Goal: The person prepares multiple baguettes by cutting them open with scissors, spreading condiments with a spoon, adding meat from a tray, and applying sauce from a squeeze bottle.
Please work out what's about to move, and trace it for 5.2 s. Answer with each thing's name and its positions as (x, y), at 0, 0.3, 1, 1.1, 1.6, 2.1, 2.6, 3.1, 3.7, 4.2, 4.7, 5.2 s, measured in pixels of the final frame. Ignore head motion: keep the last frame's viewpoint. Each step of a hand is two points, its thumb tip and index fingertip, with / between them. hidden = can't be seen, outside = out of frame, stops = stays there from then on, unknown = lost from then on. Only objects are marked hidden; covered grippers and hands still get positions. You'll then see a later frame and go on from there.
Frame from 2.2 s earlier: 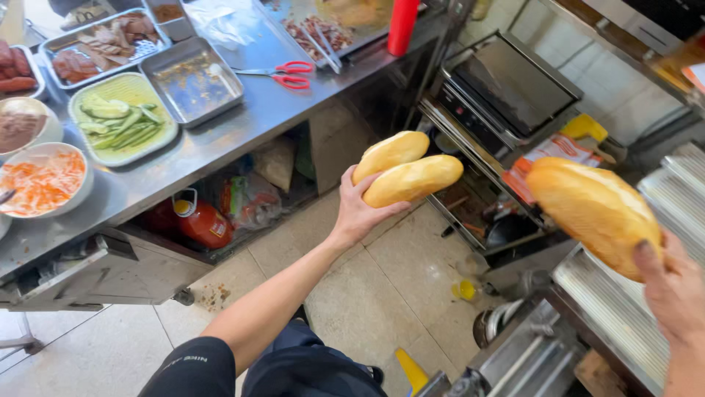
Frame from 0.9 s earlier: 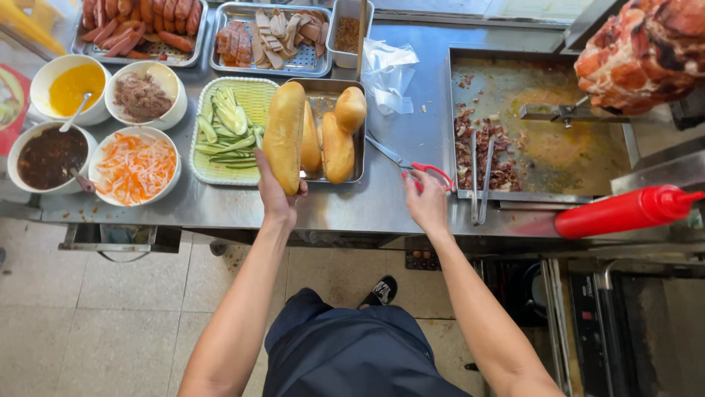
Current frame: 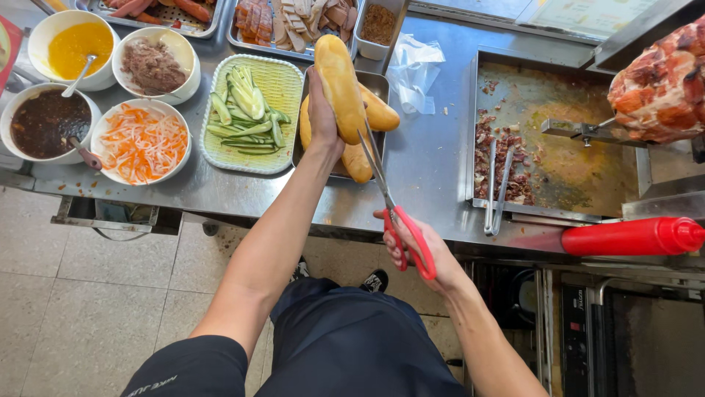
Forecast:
golden baguette: (340, 88) (340, 78) (329, 83) (344, 91) (339, 91) (353, 112) (401, 130) (446, 142) (454, 141) stops
golden baguette: (378, 110) (378, 110) (378, 110) (378, 110) (378, 110) (378, 110) (378, 110) (376, 95) (368, 119) (342, 74) (359, 87) (330, 81)
red-handled scissors: (393, 212) (373, 194) (371, 184) (367, 171) (359, 151) (376, 137) (416, 166) (472, 151) (419, 139) (396, 193) (396, 186) (359, 160)
left hand: (308, 71)/(340, 70) (310, 64)/(325, 56) (302, 64)/(309, 54) (314, 69)/(317, 59) (317, 76)/(313, 63) (341, 104)/(331, 79) (382, 111)/(382, 100) (378, 111)/(371, 78) (343, 100)/(361, 93) (312, 50)/(338, 46) (330, 60)/(335, 51) (303, 58)/(323, 51)
right hand: (398, 222)/(377, 216) (381, 208)/(364, 203) (380, 192)/(360, 196) (372, 182)/(356, 183) (370, 160)/(348, 171) (385, 146)/(360, 159) (393, 162)/(412, 148) (444, 158)/(473, 159) (393, 155)/(410, 135) (399, 206)/(376, 205) (399, 194)/(375, 200) (359, 165)/(342, 172)

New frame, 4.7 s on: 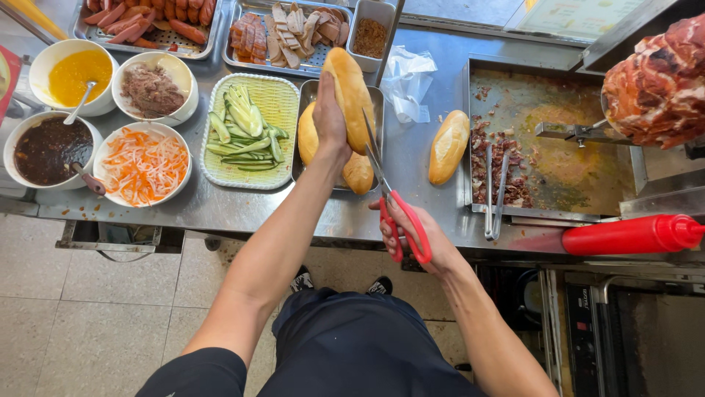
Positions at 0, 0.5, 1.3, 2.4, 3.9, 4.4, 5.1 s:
golden baguette: (351, 99) (321, 93) (339, 113) (398, 142) stops
golden baguette: (357, 171) (357, 171) (357, 171) (356, 144) (270, 77) (302, 92) (327, 112)
red-handled scissors: (389, 194) (355, 171) (363, 139) (432, 157) (345, 190) (349, 169) (354, 155)
left hand: (323, 74)/(328, 65) (297, 73)/(317, 66) (328, 101)/(323, 79) (365, 150)/(322, 119) (253, 66)/(278, 58) (284, 79)/(291, 67) (311, 98)/(309, 88)
right hand: (394, 201)/(371, 208) (354, 175)/(338, 182) (360, 140)/(346, 156) (414, 172)/(439, 165) (344, 197)/(329, 200) (352, 172)/(335, 183) (353, 158)/(339, 171)

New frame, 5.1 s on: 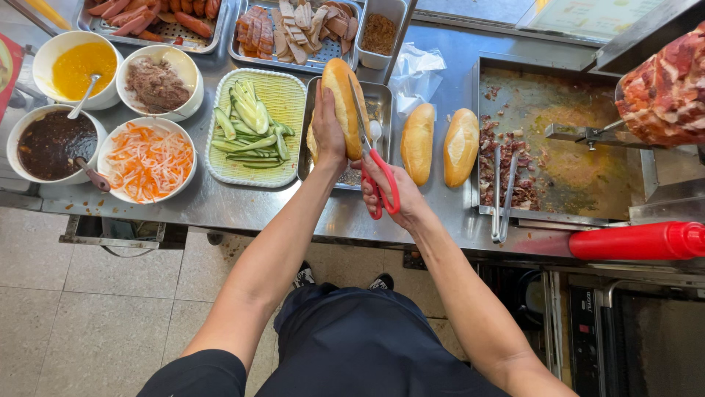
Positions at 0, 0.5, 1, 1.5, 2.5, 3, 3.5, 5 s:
golden baguette: (345, 108) (356, 118) (381, 127) (455, 140) (441, 153) stops
golden baguette: (312, 140) (312, 140) (312, 140) (350, 128) (311, 91) (311, 86) (335, 106) (339, 107)
red-handled scissors: (369, 152) (381, 141) (408, 147) (471, 145) (374, 196) (370, 190) (364, 172) (447, 233)
left hand: (325, 92)/(321, 80) (342, 106)/(335, 84) (352, 109)/(372, 100) (349, 145)/(324, 125) (279, 70)/(306, 61) (281, 68)/(295, 59) (303, 86)/(319, 80) (324, 90)/(332, 90)
right hand: (368, 156)/(352, 168) (386, 141)/(363, 156) (380, 158)/(416, 142) (447, 154)/(479, 148) (377, 202)/(360, 207) (376, 198)/(358, 204) (357, 180)/(352, 183) (443, 255)/(454, 225)

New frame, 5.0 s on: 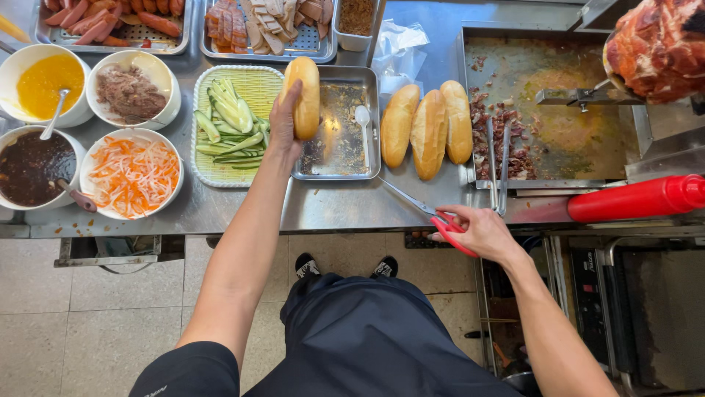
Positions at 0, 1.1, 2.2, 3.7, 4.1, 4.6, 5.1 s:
golden baguette: (302, 98) (332, 112) (324, 105) (161, 112) outside outside outside
red-handled scissors: (433, 215) (415, 194) stops
left hand: (292, 83)/(301, 82) (309, 98)/(317, 110) (330, 130)/(309, 88) (195, 150)/(166, 108) (76, 201)/outside (66, 213)/outside (73, 215)/outside
right hand: (432, 237)/(440, 206) (337, 120)/(373, 74) (322, 125)/(330, 59) (204, 132)/(201, 52) (49, 162)/(25, 91) (70, 113)/(71, 109) (61, 108)/(63, 103)

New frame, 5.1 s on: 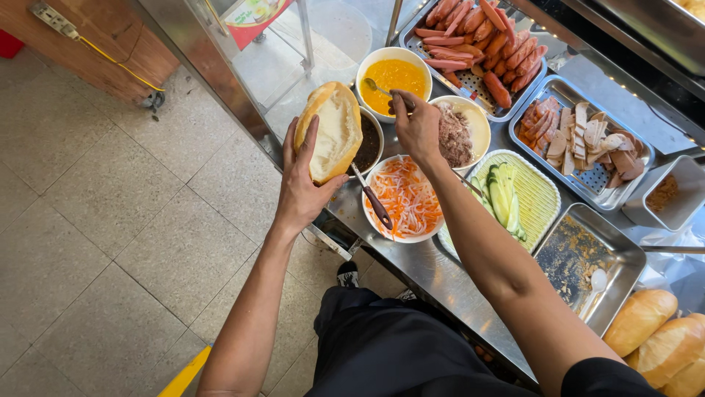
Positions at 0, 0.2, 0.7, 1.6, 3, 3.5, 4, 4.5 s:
golden baguette: (329, 132) (328, 132) (326, 132) (371, 112) (362, 115) (373, 116) (367, 115) (373, 119)
small metal spoon: (382, 90) (378, 98) (375, 100) (404, 132) hidden hidden hidden hidden
long metal spoon: (468, 183) (468, 183) (468, 183) hidden (428, 158) (446, 161) (422, 157) (446, 155)
left hand: (346, 181)/(314, 115) (346, 181)/(312, 115) (344, 180)/(312, 114) (363, 166)/(373, 110) (372, 163)/(354, 98) (380, 167)/(369, 100) (372, 164)/(361, 99) (374, 170)/(371, 100)
right hand: (394, 96)/(393, 89) (398, 101)/(394, 98) (398, 109)/(391, 105) (442, 144)/(432, 136) (429, 164)/(430, 154) (447, 170)/(445, 164) (428, 161)/(426, 153) (452, 157)/(444, 149)

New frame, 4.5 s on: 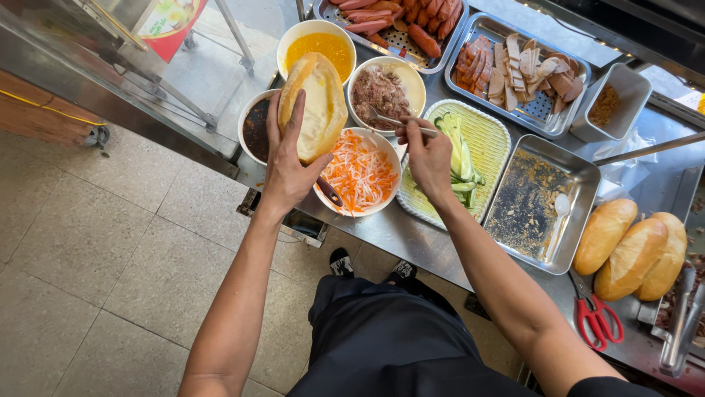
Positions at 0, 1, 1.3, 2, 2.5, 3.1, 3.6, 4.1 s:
golden baguette: (313, 107) (362, 101) (356, 93) (359, 92) (344, 102) (308, 103) (309, 106) (335, 98)
long metal spoon: (401, 122) (428, 87) (388, 121) (422, 104) (419, 101) (402, 80) (391, 67) (380, 120)
left hand: (332, 157)/(302, 89) (361, 161)/(362, 94) (363, 152)/(351, 78) (358, 152)/(360, 92) (349, 157)/(341, 88) (334, 158)/(287, 83) (334, 160)/(291, 84) (346, 155)/(326, 74)
right hand: (407, 122)/(399, 116) (450, 91)/(442, 84) (397, 147)/(394, 128) (443, 99)/(433, 98) (440, 112)/(435, 103) (388, 71)/(389, 73) (412, 47)/(402, 56) (403, 157)/(388, 142)

